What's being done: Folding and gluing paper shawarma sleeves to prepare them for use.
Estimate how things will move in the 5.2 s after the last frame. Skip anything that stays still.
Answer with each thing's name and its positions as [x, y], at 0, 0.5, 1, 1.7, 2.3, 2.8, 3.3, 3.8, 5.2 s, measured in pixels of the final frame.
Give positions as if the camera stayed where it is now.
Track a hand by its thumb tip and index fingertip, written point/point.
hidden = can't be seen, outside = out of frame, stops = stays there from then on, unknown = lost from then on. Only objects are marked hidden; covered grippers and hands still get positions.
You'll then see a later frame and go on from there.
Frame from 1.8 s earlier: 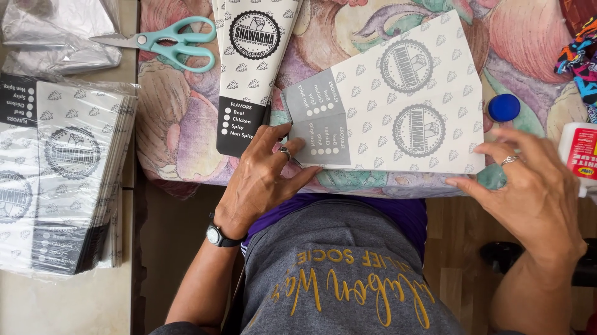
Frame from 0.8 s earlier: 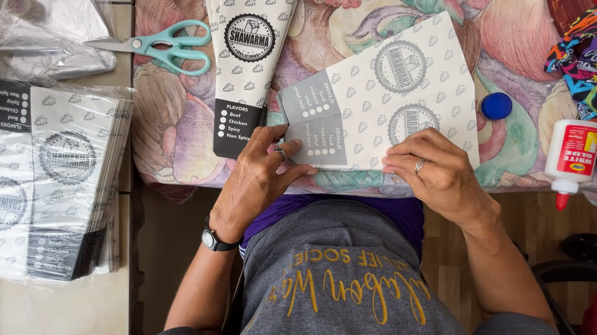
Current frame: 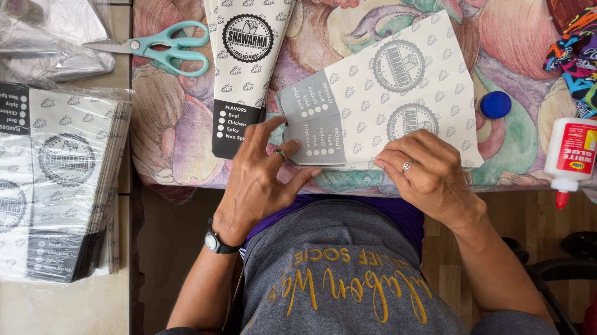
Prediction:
left hand: [317, 168]/[295, 144] [311, 155]/[307, 157] [307, 160]/[301, 163] [307, 153]/[297, 157] [304, 151]/[296, 157] [312, 157]/[317, 160] [316, 185]/[342, 157] [320, 181]/[361, 158] [335, 177]/[378, 156]
right hand: [376, 152]/[383, 157] [365, 164]/[366, 159] [354, 160]/[356, 163] [353, 152]/[353, 154] [355, 153]/[353, 152] [360, 152]/[357, 151] [389, 152]/[389, 157] [389, 150]/[391, 150] [431, 158]/[441, 155]

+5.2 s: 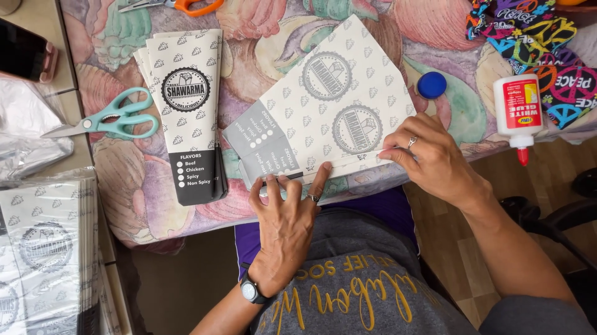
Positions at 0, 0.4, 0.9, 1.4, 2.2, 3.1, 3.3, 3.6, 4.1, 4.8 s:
blue bottle cap: [431, 85] [431, 85] [431, 85] [431, 85] [431, 85] [399, 143] [389, 145] [426, 134] [385, 147] [296, 171]
left hand: [298, 193]/[326, 165] [293, 193]/[327, 165] [288, 192]/[326, 165] [289, 192]/[325, 166] [284, 192]/[324, 164] [285, 191]/[323, 164] [283, 195]/[324, 165] [281, 193]/[324, 164] [310, 191]/[307, 166] [313, 189]/[302, 166]
right hand: [379, 152]/[387, 147] [378, 146]/[385, 147] [394, 136]/[403, 137] [401, 133]/[407, 134] [429, 88]/[436, 80] [386, 155]/[384, 143] [376, 159]/[377, 148] [408, 143]/[412, 132] [370, 161]/[370, 147] [298, 177]/[286, 145]

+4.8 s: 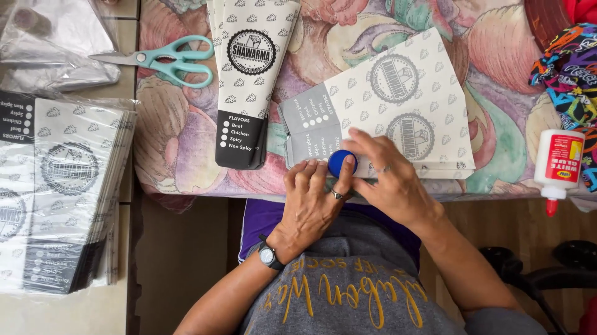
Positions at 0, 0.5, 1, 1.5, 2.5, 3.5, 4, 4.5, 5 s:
printed paper shawarma sleeve: [381, 115] [379, 117] [380, 116] [381, 114] [379, 116] [380, 111] [376, 129] [382, 140] [386, 139]
blue bottle cap: [342, 164] [354, 168] [349, 165] [276, 148] [269, 147] stops
left hand: [350, 186]/[351, 160] [366, 176]/[359, 166] [353, 178]/[350, 169] [274, 159]/[279, 137] [323, 164]/[327, 160] [363, 184]/[348, 150] [360, 180]/[347, 147] [327, 156]/[330, 151] [325, 143]/[322, 148]
right hand: [342, 170]/[349, 135] [383, 174]/[385, 166] [386, 171]/[387, 170] [383, 176]/[387, 169] [383, 168]/[385, 166] [377, 65]/[378, 62] [386, 111]/[383, 116] [369, 150]/[371, 154] [411, 158]/[407, 159]

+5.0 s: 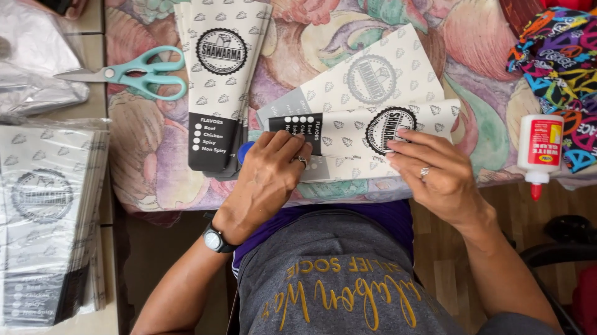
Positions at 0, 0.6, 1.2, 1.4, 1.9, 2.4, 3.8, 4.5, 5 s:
blue bottle cap: [248, 153] [248, 153] [248, 153] [248, 153] [248, 153] [248, 153] [423, 100] [448, 157] [306, 124]
left hand: [305, 148]/[302, 154] [296, 146]/[308, 148] [303, 152]/[301, 167] [310, 150]/[321, 149] [319, 174]/[321, 163] [352, 187]/[342, 159] [355, 185]/[368, 155] [350, 188]/[370, 156] [354, 184]/[369, 157]
right hand: [392, 157]/[388, 158] [423, 163]/[426, 166] [422, 162]/[422, 161] [422, 163]/[422, 162] [418, 173]/[403, 165] [309, 162]/[310, 151] [415, 117]/[410, 101] [434, 167]/[437, 152] [296, 135]/[290, 127]

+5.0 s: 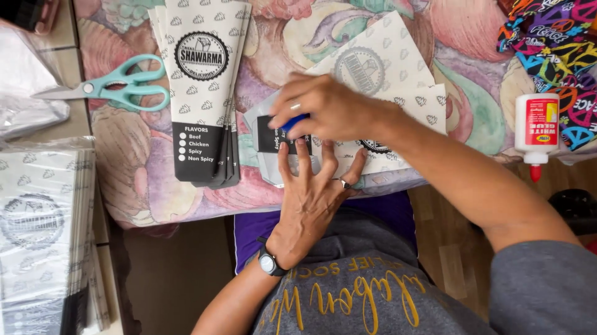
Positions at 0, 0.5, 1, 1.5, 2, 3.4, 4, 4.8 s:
printed paper shawarma sleeve: [353, 135] [355, 132] [358, 131] [195, 89] stops
blue bottle cap: [295, 122] [464, 87] stops
printed paper shawarma sleeve: [350, 81] [350, 81] [350, 81] [350, 81] [350, 81] [359, 108] [379, 103] [370, 107]
left hand: [350, 178]/[362, 150] [357, 192]/[364, 150] [329, 157]/[371, 147] [162, 95]/[167, 98] [227, 131]/[188, 112] [328, 171]/[322, 162] [330, 173]/[324, 165] [329, 178]/[323, 165]
right hand: [286, 134]/[278, 127] [443, 97]/[448, 79] [459, 94]/[460, 79] [454, 97]/[457, 80] [445, 120]/[457, 98] [411, 160]/[409, 152] [410, 164]/[412, 151] [412, 158]/[411, 149]

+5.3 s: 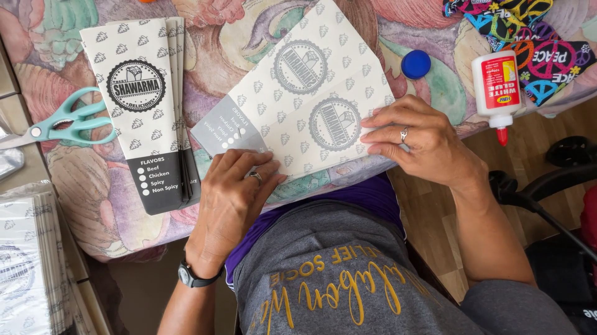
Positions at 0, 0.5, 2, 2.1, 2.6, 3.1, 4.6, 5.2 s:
left hand: [284, 173]/[276, 169] [285, 170]/[277, 170] [238, 189]/[226, 191] [240, 191]/[227, 191] [240, 193]/[227, 190] [241, 191]/[228, 190] [243, 191]/[235, 190] [235, 182]/[232, 187]
right hand: [363, 151]/[362, 138] [355, 138]/[360, 140] [280, 171]/[284, 173] [281, 173]/[284, 173] [283, 170]/[287, 170] [281, 167]/[288, 170] [281, 167]/[288, 171] [278, 168]/[284, 173]

